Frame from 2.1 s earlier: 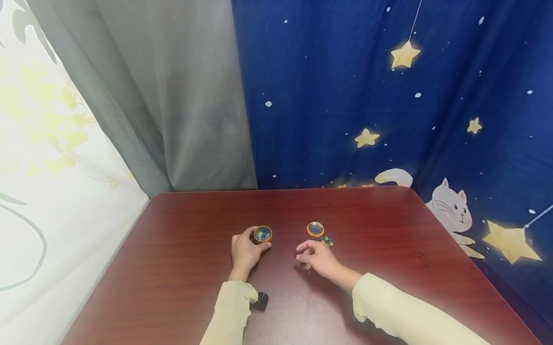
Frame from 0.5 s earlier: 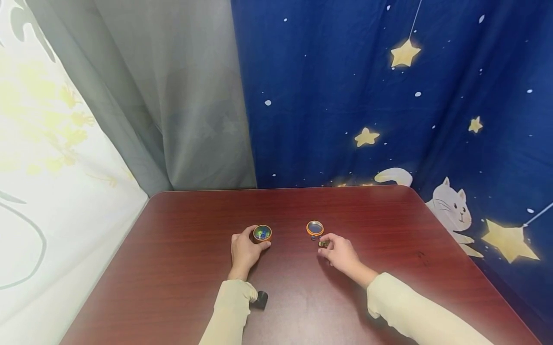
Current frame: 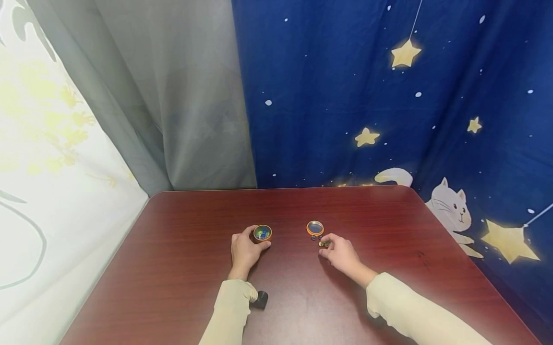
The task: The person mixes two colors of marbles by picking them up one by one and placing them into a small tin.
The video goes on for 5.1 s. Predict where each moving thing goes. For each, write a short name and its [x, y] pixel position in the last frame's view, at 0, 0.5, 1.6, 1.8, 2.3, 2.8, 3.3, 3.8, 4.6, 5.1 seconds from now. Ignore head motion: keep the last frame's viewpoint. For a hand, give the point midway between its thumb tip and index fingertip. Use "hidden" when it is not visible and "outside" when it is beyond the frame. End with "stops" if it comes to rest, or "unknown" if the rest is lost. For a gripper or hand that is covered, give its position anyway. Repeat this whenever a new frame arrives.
yellow glass marble: [321, 244] [318, 249] [316, 251] [314, 251] [312, 250] [309, 250] [302, 249] [297, 247] [290, 246] [284, 242]
right hand: [315, 248] [313, 252] [310, 254] [309, 254] [308, 253] [304, 252] [298, 251] [292, 250] [285, 248] [279, 244]

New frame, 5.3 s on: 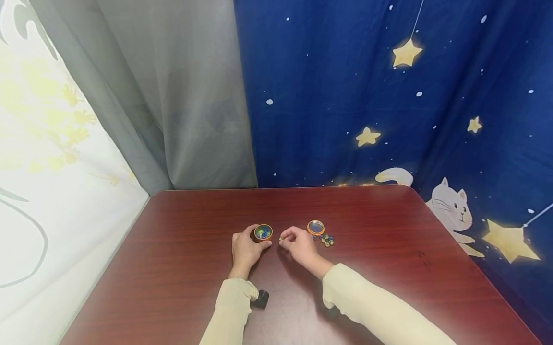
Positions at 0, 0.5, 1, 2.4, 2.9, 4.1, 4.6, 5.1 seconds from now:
yellow glass marble: [281, 240] [274, 238] [271, 234] [267, 235] [266, 236] hidden hidden hidden
right hand: [276, 242] [269, 240] [265, 238] [261, 238] [260, 238] [267, 242] [275, 244] [282, 247]

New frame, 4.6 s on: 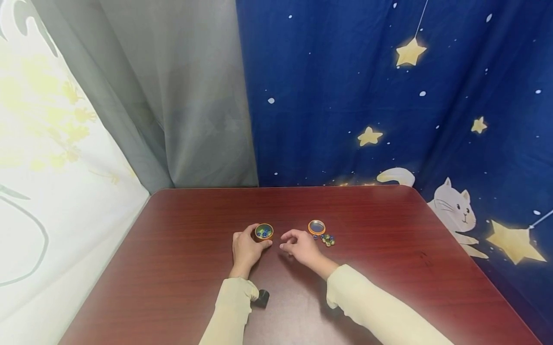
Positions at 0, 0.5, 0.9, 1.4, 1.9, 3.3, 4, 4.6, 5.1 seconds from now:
blue glass marble: [315, 238] hidden hidden hidden hidden [313, 245] [310, 248] [308, 247] [304, 244]
right hand: [276, 244] [283, 247] [289, 249] [297, 248] [307, 245] [306, 248] [305, 251] [303, 249] [299, 247]

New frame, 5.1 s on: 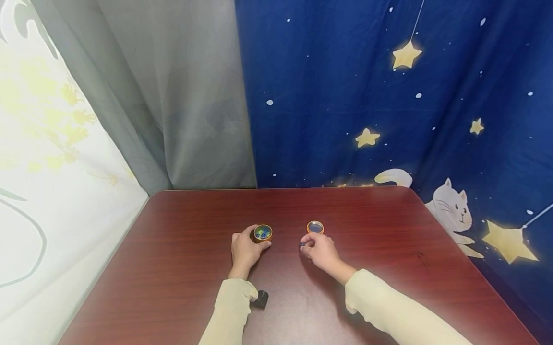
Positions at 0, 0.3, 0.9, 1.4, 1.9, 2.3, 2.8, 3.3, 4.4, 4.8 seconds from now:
blue glass marble: [302, 244] [298, 244] [290, 242] [283, 241] [274, 237] [271, 237] [269, 236] [268, 236] hidden hidden
right hand: [297, 247] [293, 247] [284, 245] [277, 243] [268, 239] [265, 241] [263, 239] [263, 239] [264, 244] [267, 245]

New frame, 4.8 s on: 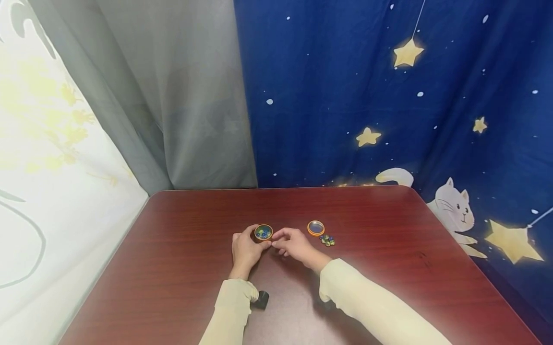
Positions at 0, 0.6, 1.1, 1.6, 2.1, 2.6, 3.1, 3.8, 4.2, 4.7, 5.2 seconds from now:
right hand: [267, 243] [270, 246] [277, 254] [287, 257] [296, 260] [304, 261] [311, 258] [322, 251] stops

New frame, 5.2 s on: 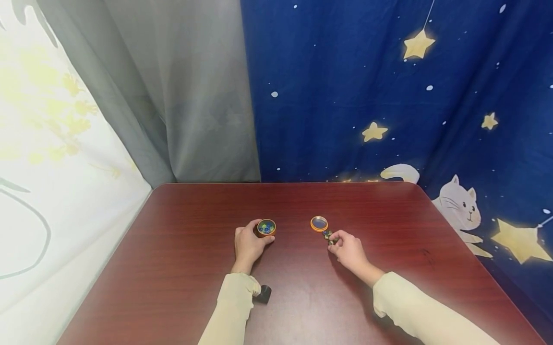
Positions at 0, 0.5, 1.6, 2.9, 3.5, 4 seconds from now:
yellow glass marble: [332, 242] [329, 242] [321, 242] [299, 239] [291, 238] [284, 237]
right hand: [325, 245] [323, 246] [317, 246] [294, 242] [287, 240] [280, 238]

